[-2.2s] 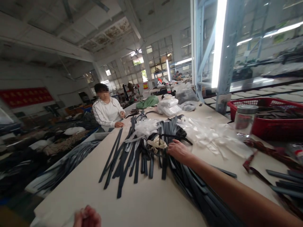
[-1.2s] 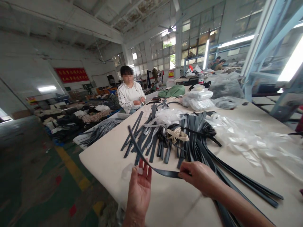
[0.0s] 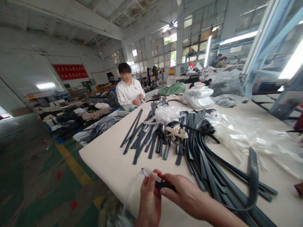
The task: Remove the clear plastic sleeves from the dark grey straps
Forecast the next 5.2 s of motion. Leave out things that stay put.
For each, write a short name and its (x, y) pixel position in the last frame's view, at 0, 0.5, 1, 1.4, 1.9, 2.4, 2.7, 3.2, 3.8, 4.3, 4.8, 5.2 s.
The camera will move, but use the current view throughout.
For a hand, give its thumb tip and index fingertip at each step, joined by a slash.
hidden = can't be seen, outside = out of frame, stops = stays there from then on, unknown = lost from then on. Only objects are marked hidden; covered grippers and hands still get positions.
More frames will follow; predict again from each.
dark grey strap: (227, 207) (218, 190) (217, 195) (208, 192) (173, 193) (170, 187) (163, 191) (168, 187) (174, 185) (169, 183) (166, 187) (167, 194)
clear plastic sleeve: (135, 184) (125, 173) (133, 184) (117, 174) (105, 178) (105, 175) (108, 169) (110, 164) (115, 169) (111, 167) (113, 166) (120, 166)
left hand: (152, 173)/(155, 172) (132, 167)/(133, 166) (145, 176)/(146, 173) (140, 180)/(141, 176) (144, 186)/(146, 183) (142, 185)/(143, 181) (148, 186)/(150, 183) (142, 181)/(145, 178) (150, 180)/(153, 180) (143, 178)/(147, 176) (146, 180)/(149, 178) (151, 182)/(156, 181)
right hand: (163, 190)/(160, 187) (169, 173)/(174, 185) (167, 181)/(170, 190) (169, 184)/(160, 180) (165, 191)/(156, 181) (169, 186)/(160, 173) (167, 189)/(157, 177) (173, 189)/(160, 173) (182, 184)/(171, 174) (172, 183)/(162, 169) (173, 190)/(175, 198) (178, 195)/(183, 208)

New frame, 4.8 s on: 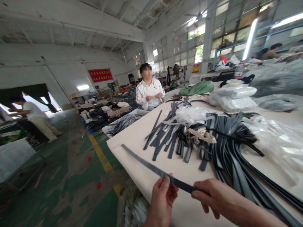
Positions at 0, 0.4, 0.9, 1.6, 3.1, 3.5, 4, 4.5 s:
dark grey strap: (189, 189) (191, 195) (192, 189) (183, 186) (222, 200) (207, 198) (239, 211) (278, 226)
clear plastic sleeve: (137, 158) (143, 159) (142, 162) (147, 161) (214, 206) (201, 214) (168, 202) (143, 194)
left hand: (168, 176)/(170, 176) (174, 180)/(178, 180) (171, 180)/(174, 179) (171, 179)/(175, 180) (152, 155)/(153, 151) (168, 186)/(175, 207) unknown
right hand: (197, 193)/(199, 202) (203, 200)/(209, 215) (199, 195)/(204, 208) (190, 185)/(180, 177) (221, 193)/(210, 200) (237, 161)/(218, 164) unknown

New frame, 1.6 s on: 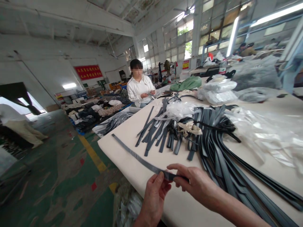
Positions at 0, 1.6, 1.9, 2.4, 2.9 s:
dark grey strap: (171, 177) (202, 185) (190, 185) (217, 193) (247, 201)
clear plastic sleeve: (137, 157) (198, 191) (184, 200) (155, 194) (131, 189)
left hand: (161, 172)/(165, 173) (142, 151)/(144, 147) (156, 179)/(163, 198) unknown
right hand: (177, 176)/(168, 169) (201, 179)/(192, 186) (214, 148)/(200, 153) unknown

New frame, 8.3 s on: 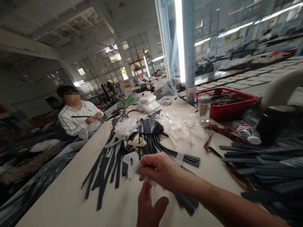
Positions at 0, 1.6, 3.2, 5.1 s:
clear plastic sleeve: (133, 164) outside (148, 191) (94, 196)
left hand: (163, 192)/(155, 177) (69, 213)/(68, 210) unknown
right hand: (140, 171)/(138, 176) (197, 119)/(200, 118) (137, 161)/(136, 167) (160, 168)/(158, 172)

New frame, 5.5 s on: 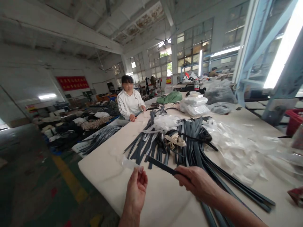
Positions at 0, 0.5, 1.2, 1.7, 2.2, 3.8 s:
clear plastic sleeve: (129, 164) (125, 162) (132, 168) (119, 172) outside (121, 221)
dark grey strap: (182, 176) (172, 181) (163, 191) (163, 199) outside outside
left hand: (137, 169)/(138, 169) (141, 168)/(141, 167) (153, 184)/(156, 187) (145, 192)/(144, 194) outside outside
right hand: (176, 175)/(181, 184) (170, 179)/(175, 189) (168, 189)/(160, 182) (169, 199)/(158, 189) outside/(153, 226) outside

